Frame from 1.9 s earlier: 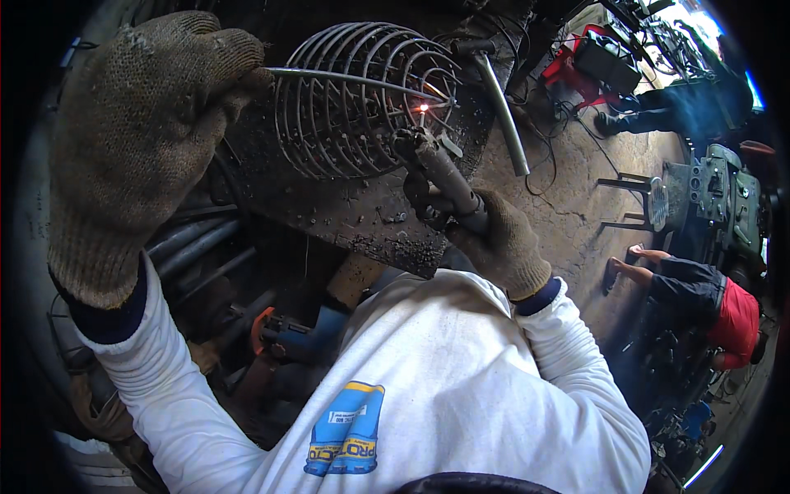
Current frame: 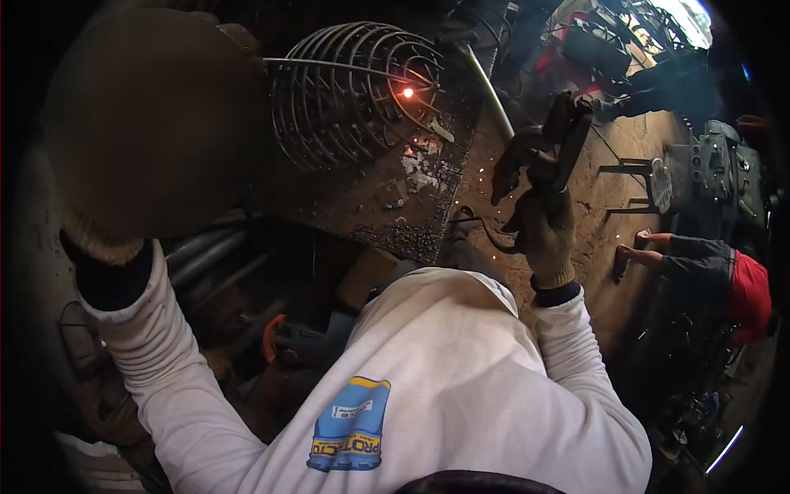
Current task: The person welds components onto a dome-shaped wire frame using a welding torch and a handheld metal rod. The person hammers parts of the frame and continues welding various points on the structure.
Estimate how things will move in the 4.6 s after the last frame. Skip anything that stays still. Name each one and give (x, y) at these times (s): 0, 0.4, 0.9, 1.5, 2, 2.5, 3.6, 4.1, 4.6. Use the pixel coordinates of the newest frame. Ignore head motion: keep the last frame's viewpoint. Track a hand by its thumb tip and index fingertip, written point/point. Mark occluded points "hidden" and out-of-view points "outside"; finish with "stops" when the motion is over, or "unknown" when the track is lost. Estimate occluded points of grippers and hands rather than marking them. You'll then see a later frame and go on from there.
thin metal rod: (339, 65) (339, 65) (283, 163) (307, 159) (267, 159) (263, 126) (269, 89) (275, 96) (281, 83)
welding electrode holder: (549, 154) (603, 171) (623, 176) (625, 141) (614, 134) (596, 162) (429, 187) stops
left hand: (229, 82)/(273, 34) (203, 76)/(241, 38) (219, 324)/(204, 318) (317, 284)/(307, 279) (210, 307)/(193, 284) (110, 268)/(117, 234) (139, 146)/(160, 101) (133, 157)/(171, 101) (126, 154)/(173, 87)
right hand: (526, 200)/(531, 176) (584, 201)/(578, 188) (616, 195)/(607, 181) (619, 169)/(608, 158) (612, 166)/(600, 157) (594, 195)/(581, 187) (445, 247)/(457, 194) (436, 249)/(442, 195) (435, 245)/(445, 192)

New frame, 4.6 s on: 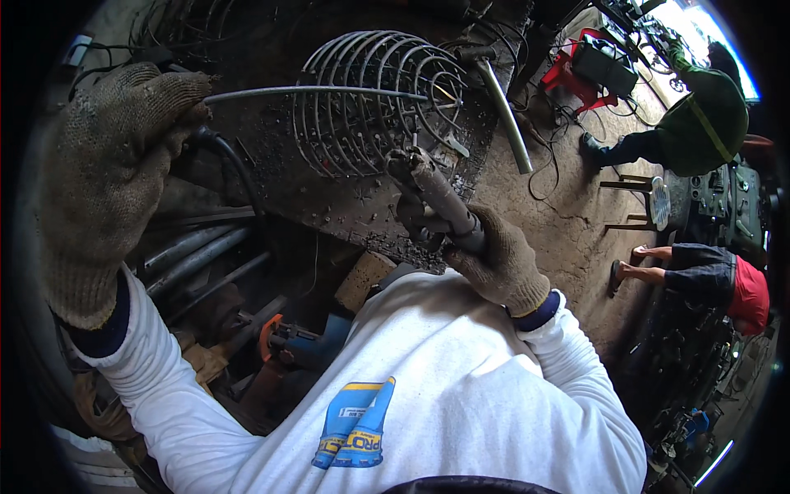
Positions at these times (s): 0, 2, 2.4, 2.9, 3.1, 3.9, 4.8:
welding electrode holder: (438, 200) (431, 195) (430, 189) (437, 186) (437, 186) (428, 181) (429, 173)
left hand: (142, 149)/(199, 82) (152, 137)/(178, 88) (137, 152)/(195, 74) (135, 175)/(185, 85) (145, 156)/(183, 91) (161, 117)/(202, 65) (133, 149)/(200, 70)
right hand: (447, 257)/(459, 207) (444, 243)/(455, 205) (439, 244)/(457, 204) (445, 244)/(465, 203) (448, 238)/(462, 199) (436, 228)/(453, 189) (436, 229)/(456, 193)

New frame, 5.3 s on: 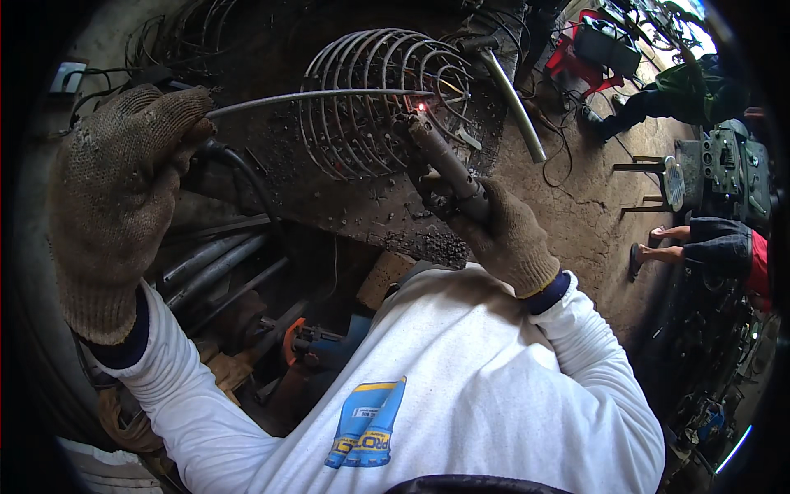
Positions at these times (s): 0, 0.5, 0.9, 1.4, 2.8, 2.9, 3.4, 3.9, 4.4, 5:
thin metal rod: (315, 93) (237, 104) (312, 93) (321, 94) (324, 99) (323, 97) (320, 101) (289, 110) (338, 168) (346, 170)
welding electrode holder: (444, 168) (489, 169) (523, 171) (547, 172) (448, 191) (442, 183) (446, 177) (581, 166) (614, 134) (612, 76)
left hand: (147, 161)/(199, 87) (177, 135)/(190, 96) (162, 151)/(205, 86) (155, 160)/(206, 93) (190, 152)/(204, 111) (159, 155)/(203, 101) (184, 159)/(210, 101) (124, 244)/(126, 180) (295, 381)/(257, 361) (321, 343)/(290, 328)
right hand: (453, 221)/(467, 184) (457, 221)/(461, 188) (509, 227)/(514, 198) (532, 224)/(536, 204) (469, 243)/(482, 210) (464, 238)/(478, 208) (467, 234)/(482, 199) (574, 206)/(575, 180) (618, 160)/(612, 152) (621, 103)/(608, 82)

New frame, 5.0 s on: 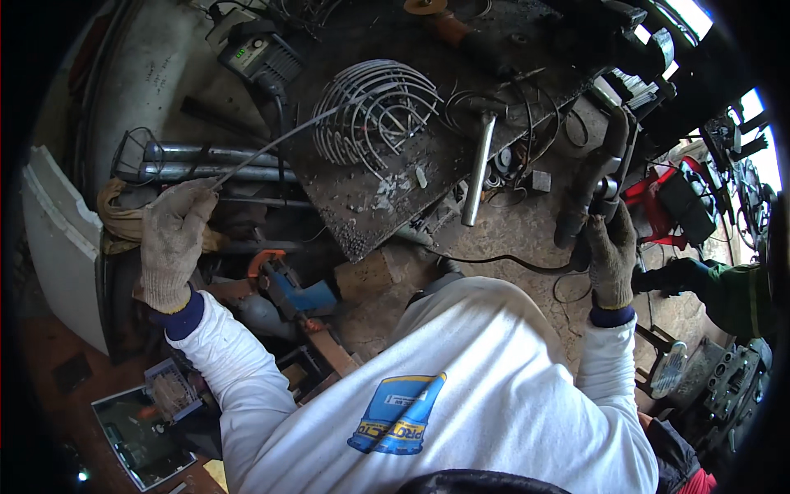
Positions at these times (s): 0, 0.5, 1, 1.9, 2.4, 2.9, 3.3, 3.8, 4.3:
thin metal rod: (284, 137) (320, 123) (293, 152) (289, 320) (305, 313) (295, 83) (313, 69) (309, 75) hidden
welding electrode holder: (601, 185) (583, 118) (565, 63) (591, 85) (582, 64) (577, 72) (594, 87) (584, 72) (691, 55)
left hand: (210, 198)/(209, 188) (265, 216)/(263, 211) (334, 324)/(329, 272) (128, 422)/(157, 403) (269, 278)/(270, 261) (323, 83)/(310, 96) (343, 83)/(330, 95) (320, 89)/(321, 101) (313, 92)/(312, 102)
right hand: (592, 215)/(596, 192) (594, 148)/(578, 134) (579, 94)/(551, 89) (601, 108)/(575, 99) (594, 90)/(568, 75) (598, 91)/(577, 97) (610, 119)/(589, 103) (598, 94)/(582, 96) (683, 85)/(683, 71)

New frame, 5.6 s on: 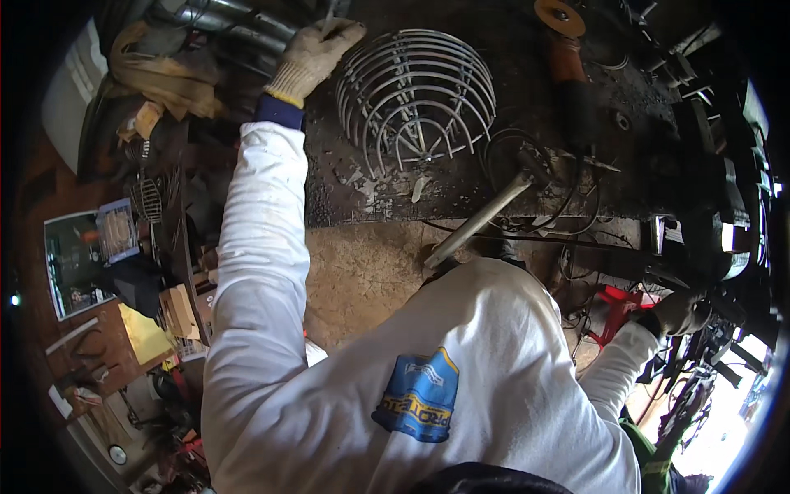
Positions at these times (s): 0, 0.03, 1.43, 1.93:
thin metal rod: (331, 15) (324, 19) (332, 202) (332, 202)
left hand: (360, 34)/(352, 33) (354, 36)/(347, 37) (348, 74)/(336, 86) (334, 71)/(345, 88)
right hand: (703, 282)/(707, 291) (700, 287)/(703, 297) (473, 106)/(478, 71) (472, 115)/(486, 77)

